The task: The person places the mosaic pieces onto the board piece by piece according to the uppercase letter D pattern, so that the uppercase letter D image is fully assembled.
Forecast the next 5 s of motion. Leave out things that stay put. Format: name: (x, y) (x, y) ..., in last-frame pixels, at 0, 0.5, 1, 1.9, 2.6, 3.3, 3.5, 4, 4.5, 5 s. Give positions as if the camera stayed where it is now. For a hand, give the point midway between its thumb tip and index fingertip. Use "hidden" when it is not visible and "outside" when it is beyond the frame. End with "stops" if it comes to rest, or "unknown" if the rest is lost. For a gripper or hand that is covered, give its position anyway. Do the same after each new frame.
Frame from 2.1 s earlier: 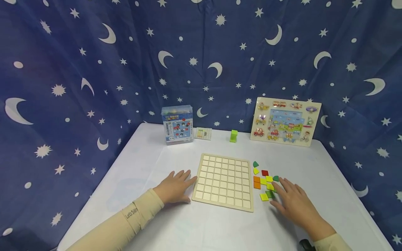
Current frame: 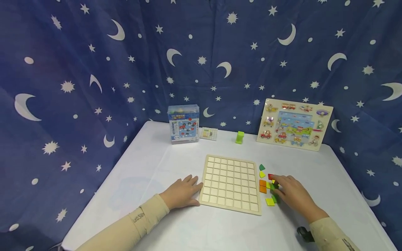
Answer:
green square tile: (274, 186) (240, 174) (218, 166) stops
green square tile: (275, 199) (275, 199) (275, 199) (275, 199) (275, 199) (276, 196) (275, 196) (276, 196) (276, 194) (258, 185)
right hand: (270, 185) (238, 171) (215, 165) (216, 163) (274, 182) (271, 196) (270, 198) (271, 198) (271, 197) (255, 185)

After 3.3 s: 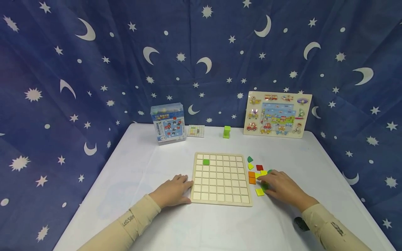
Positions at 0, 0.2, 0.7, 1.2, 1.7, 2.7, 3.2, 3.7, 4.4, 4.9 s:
green square tile: (264, 187) (264, 187) (264, 186) (265, 185) (247, 178) (212, 161) stops
right hand: (260, 187) (260, 189) (260, 189) (260, 188) (244, 178) (209, 161) (208, 160) (210, 160) (253, 165) (264, 173)

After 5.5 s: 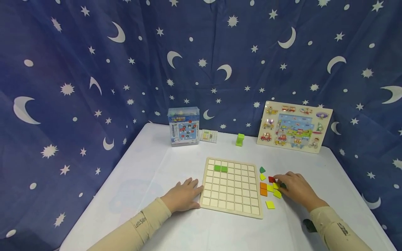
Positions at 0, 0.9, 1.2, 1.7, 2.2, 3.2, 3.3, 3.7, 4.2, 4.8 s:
yellow square tile: (275, 185) (240, 172) (230, 170) stops
yellow square tile: (270, 188) hidden hidden hidden hidden (270, 188) (269, 188) (264, 182) (224, 174) (215, 173)
right hand: (275, 185) (240, 171) (231, 168) (229, 169) (233, 169) (267, 187) (267, 187) (262, 180) (223, 172) (214, 171)

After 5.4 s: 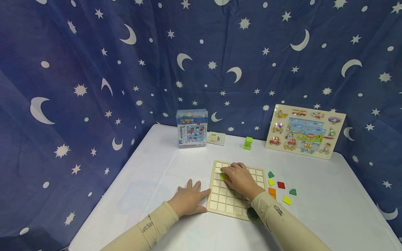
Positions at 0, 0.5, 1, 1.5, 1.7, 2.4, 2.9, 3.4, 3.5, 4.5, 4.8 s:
yellow square tile: hidden hidden (285, 200) (285, 200) (283, 198) (229, 184) (223, 183) stops
right hand: (222, 175) (257, 186) (285, 200) (285, 199) (282, 196) (229, 181) (221, 180) (220, 180) (220, 180) (275, 206) (277, 210)

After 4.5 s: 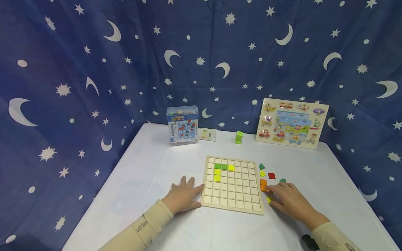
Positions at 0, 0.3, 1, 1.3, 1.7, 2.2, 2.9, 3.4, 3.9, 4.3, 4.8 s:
yellow square tile: (269, 200) (271, 200) (271, 200) (265, 196) (232, 186) (216, 185) stops
right hand: (266, 197) (268, 200) (268, 200) (263, 195) (232, 186) (215, 183) (213, 183) (213, 182) (210, 182) (224, 182) (264, 181)

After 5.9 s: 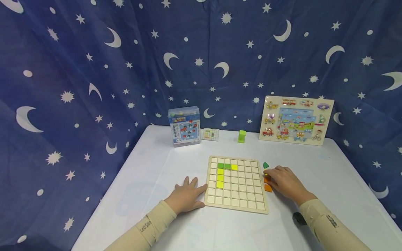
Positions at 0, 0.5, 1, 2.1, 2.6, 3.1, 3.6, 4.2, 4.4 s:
orange square tile: (266, 180) (258, 179) (225, 187) (219, 191) stops
orange square tile: (268, 188) (268, 188) (268, 188) (268, 188) (267, 188) (267, 187) (267, 187) (250, 187) (236, 191)
right hand: (265, 179) (256, 177) (224, 186) (219, 188) (255, 184) (266, 186) (266, 185) (248, 185) (234, 190)

